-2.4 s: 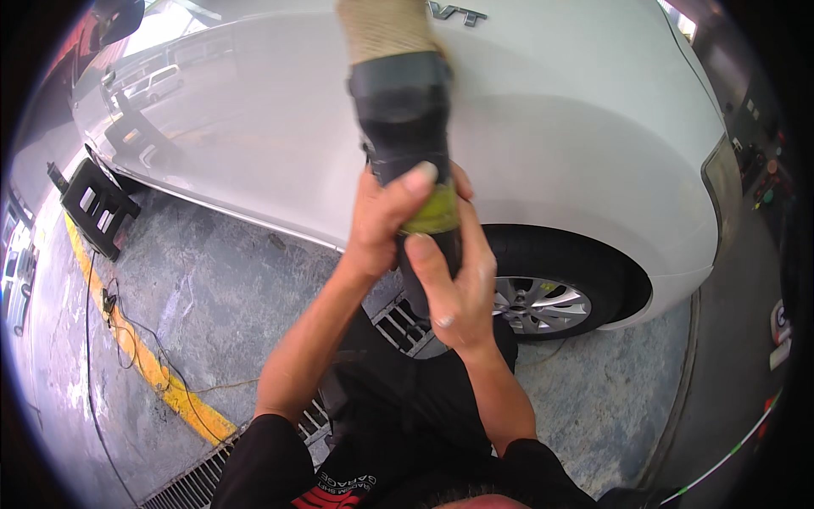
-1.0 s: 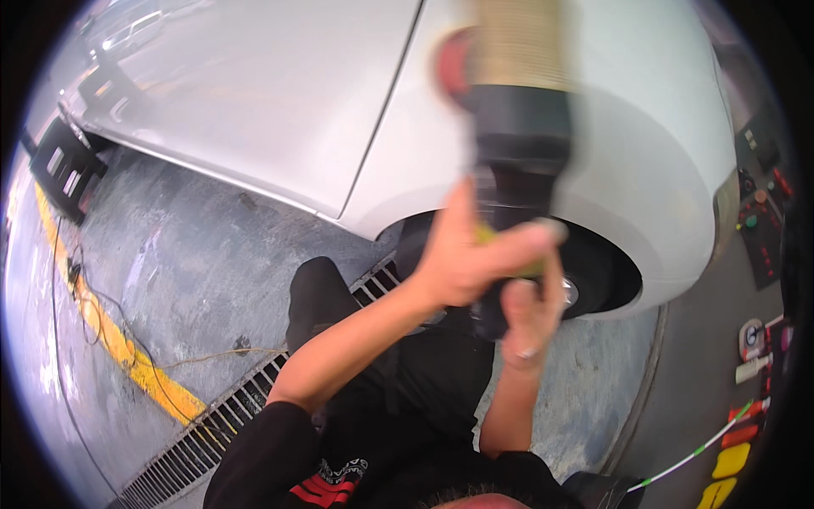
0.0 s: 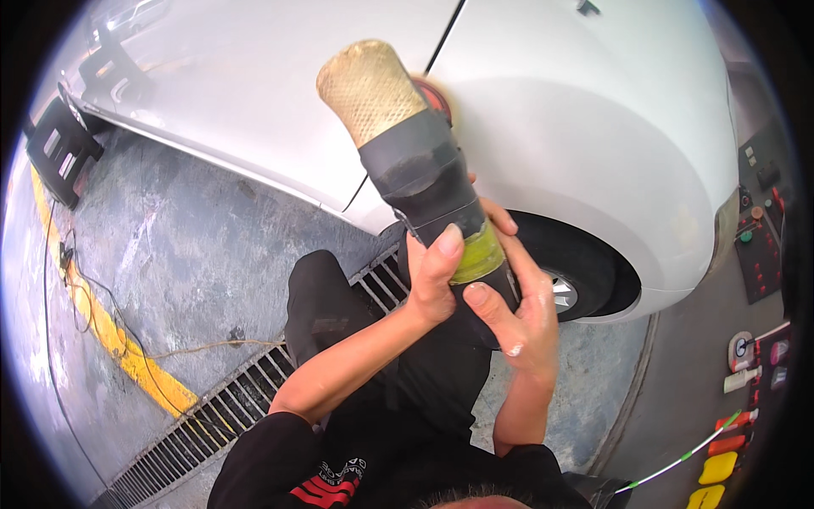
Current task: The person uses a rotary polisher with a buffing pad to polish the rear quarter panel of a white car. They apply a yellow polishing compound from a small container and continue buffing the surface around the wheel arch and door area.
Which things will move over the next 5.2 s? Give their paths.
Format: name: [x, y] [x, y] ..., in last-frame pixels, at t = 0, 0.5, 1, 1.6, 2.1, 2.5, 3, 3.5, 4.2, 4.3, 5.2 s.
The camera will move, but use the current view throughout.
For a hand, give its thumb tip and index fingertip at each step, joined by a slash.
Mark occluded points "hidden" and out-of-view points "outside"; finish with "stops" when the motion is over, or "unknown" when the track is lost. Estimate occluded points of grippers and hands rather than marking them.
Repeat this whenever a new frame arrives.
black and green rotary polisher with buffing pad: [426, 178] [429, 186] [462, 161] [533, 110] [527, 123] [541, 116] [580, 76] [471, 166] [612, 177] [635, 194] [653, 226]
left hand: [458, 233]/[483, 185] [459, 236]/[476, 179] [497, 208]/[516, 156] [598, 170]/[598, 150] [595, 158]/[622, 143] [614, 165]/[612, 129] [649, 122]/[657, 136] [530, 201]/[532, 156] [629, 255]/[623, 205] [632, 270]/[628, 220] [631, 219]/[617, 234]
right hand: [470, 284]/[482, 217] [484, 288]/[495, 223] [521, 277]/[528, 209] [615, 237]/[585, 187] [630, 229]/[609, 168] [637, 234]/[618, 174] [661, 202]/[628, 151] [563, 257]/[549, 204] [601, 297]/[597, 233] [604, 308]/[598, 244] [613, 323]/[588, 260]

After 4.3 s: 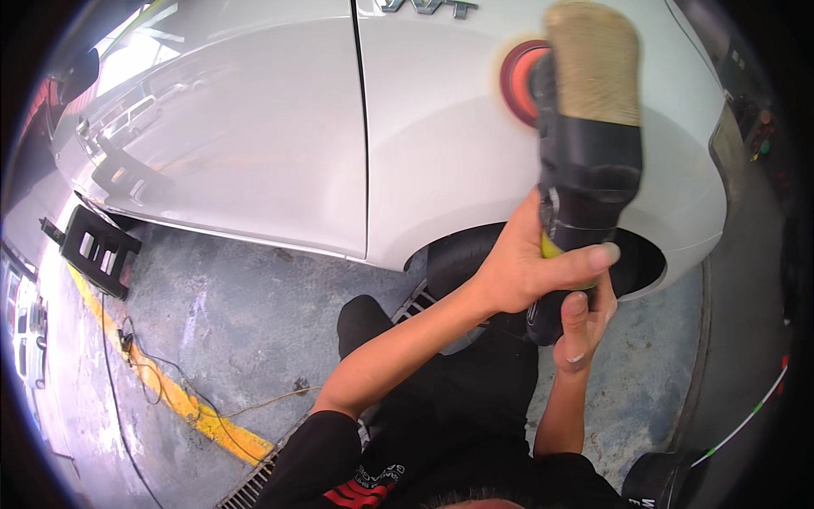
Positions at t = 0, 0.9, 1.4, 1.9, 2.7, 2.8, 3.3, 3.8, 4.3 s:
black and green rotary polisher with buffing pad: [585, 172] [617, 197] [294, 266] [220, 355] [291, 335] [317, 330] [335, 327] [337, 331] [347, 331]
left hand: [594, 255]/[590, 200] [563, 210]/[592, 215] [273, 296]/[317, 247] [201, 357]/[208, 324] [325, 354]/[279, 342] [343, 354]/[298, 339] [352, 357]/[315, 336] [354, 356]/[318, 336] [364, 363]/[332, 343]
right hand: [572, 302]/[573, 233] [590, 313]/[564, 252] [341, 324]/[335, 285] [498, 344]/[504, 345] [516, 361]/[516, 357] [518, 359]/[519, 353] [596, 277]/[603, 267] unknown

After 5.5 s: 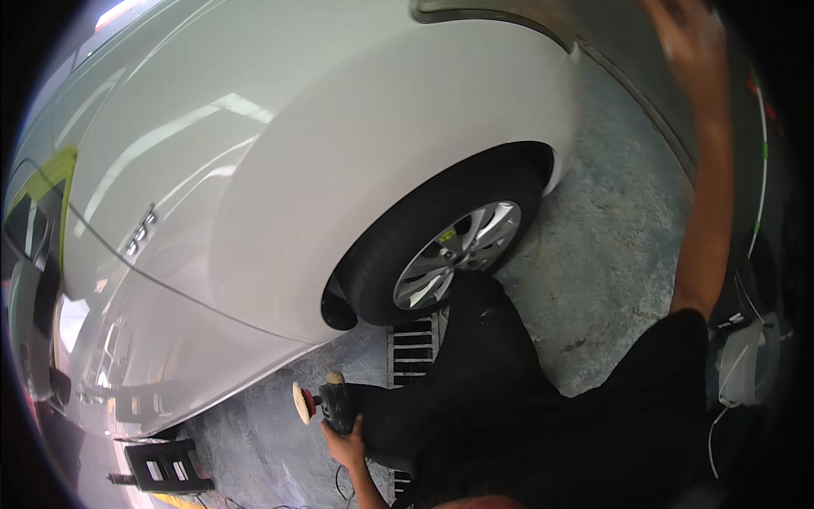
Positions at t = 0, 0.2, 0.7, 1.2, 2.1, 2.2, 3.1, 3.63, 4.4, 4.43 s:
black and green rotary polisher with buffing pad: [334, 405] [332, 402] [318, 401] [318, 406] [318, 403] [318, 404] [331, 400] stops
small yellow compound container: hidden [635, 211] [596, 296] stops
left hand: [360, 418]/[323, 419] [358, 416]/[319, 415] [349, 413]/[304, 417] [348, 416]/[304, 422] [351, 413]/[308, 418] [351, 413]/[307, 418] [357, 412]/[320, 411] stops

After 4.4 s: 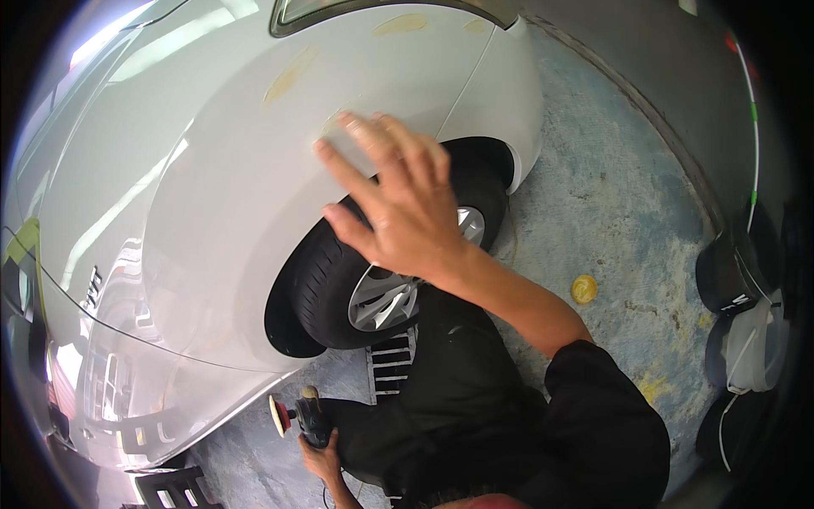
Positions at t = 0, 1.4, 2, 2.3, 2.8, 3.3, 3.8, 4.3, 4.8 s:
black and green rotary polisher with buffing pad: [312, 420] [311, 419] [374, 391] [422, 378] [445, 369] [467, 357] [482, 308] [520, 197] [564, 128]
left hand: [336, 432]/[301, 432] [337, 431]/[302, 432] [370, 416]/[354, 367] [411, 396]/[406, 356] [442, 394]/[439, 355] [471, 378]/[460, 340] [519, 333]/[478, 294] [601, 232]/[542, 190] [583, 143]/[553, 130]
right hand: [348, 187]/[360, 122] [388, 222]/[402, 195] [332, 398]/[294, 370] [385, 380]/[367, 360] [389, 355]/[402, 335] [456, 325]/[452, 316] [529, 218]/[519, 209] [556, 319]/[526, 289] [561, 239]/[548, 204]

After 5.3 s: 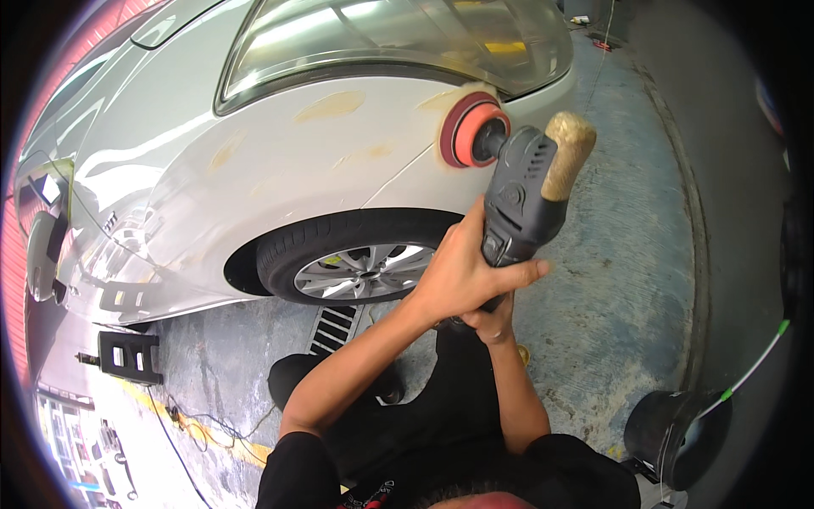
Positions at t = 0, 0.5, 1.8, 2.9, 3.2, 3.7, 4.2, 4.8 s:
black and green rotary polisher with buffing pad: [519, 197] [396, 194] [464, 182] [493, 189] [407, 211] [397, 215] [337, 206] [367, 224]
left hand: [543, 272]/[510, 203] [459, 246]/[440, 225] [476, 249]/[458, 199] [509, 253]/[487, 201] [422, 277]/[405, 227] [423, 270]/[408, 219] [337, 259]/[355, 218] [380, 272]/[385, 226]
right hand: [460, 311]/[475, 254] [407, 313]/[416, 225] [402, 291]/[413, 251] [433, 290]/[443, 251] [364, 311]/[379, 265] [403, 292]/[397, 244] [346, 293]/[344, 238] [398, 305]/[382, 241]

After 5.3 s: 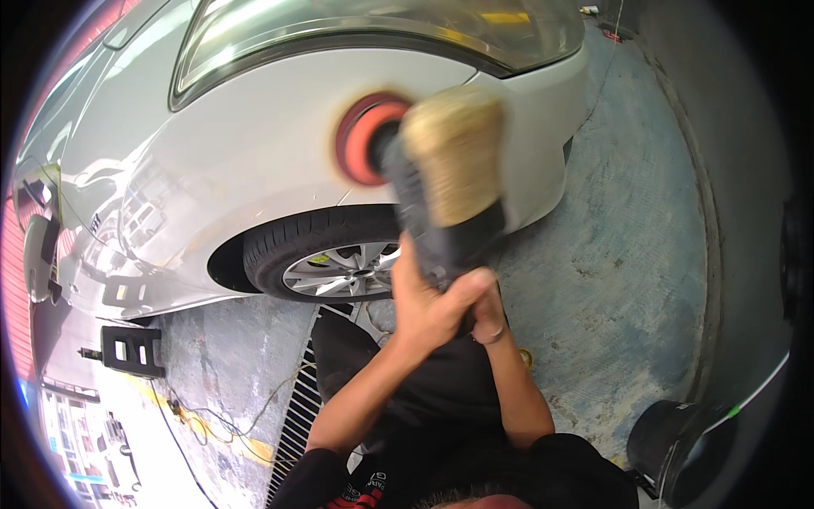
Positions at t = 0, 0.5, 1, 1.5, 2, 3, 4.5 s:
black and green rotary polisher with buffing pad: [445, 210] [337, 265] [354, 265] [323, 281] [322, 275] [379, 223] [472, 224]
left hand: [493, 273]/[449, 215] [374, 324]/[382, 274] [384, 330]/[360, 267] [369, 347]/[352, 285] [362, 344]/[355, 263] [414, 295]/[420, 218] [508, 287]/[476, 223]
right hand: [487, 302]/[447, 251] [394, 339]/[370, 277] [374, 343]/[360, 272] [382, 350]/[363, 275] [385, 347]/[365, 271] [443, 325]/[422, 253] [500, 311]/[482, 244]

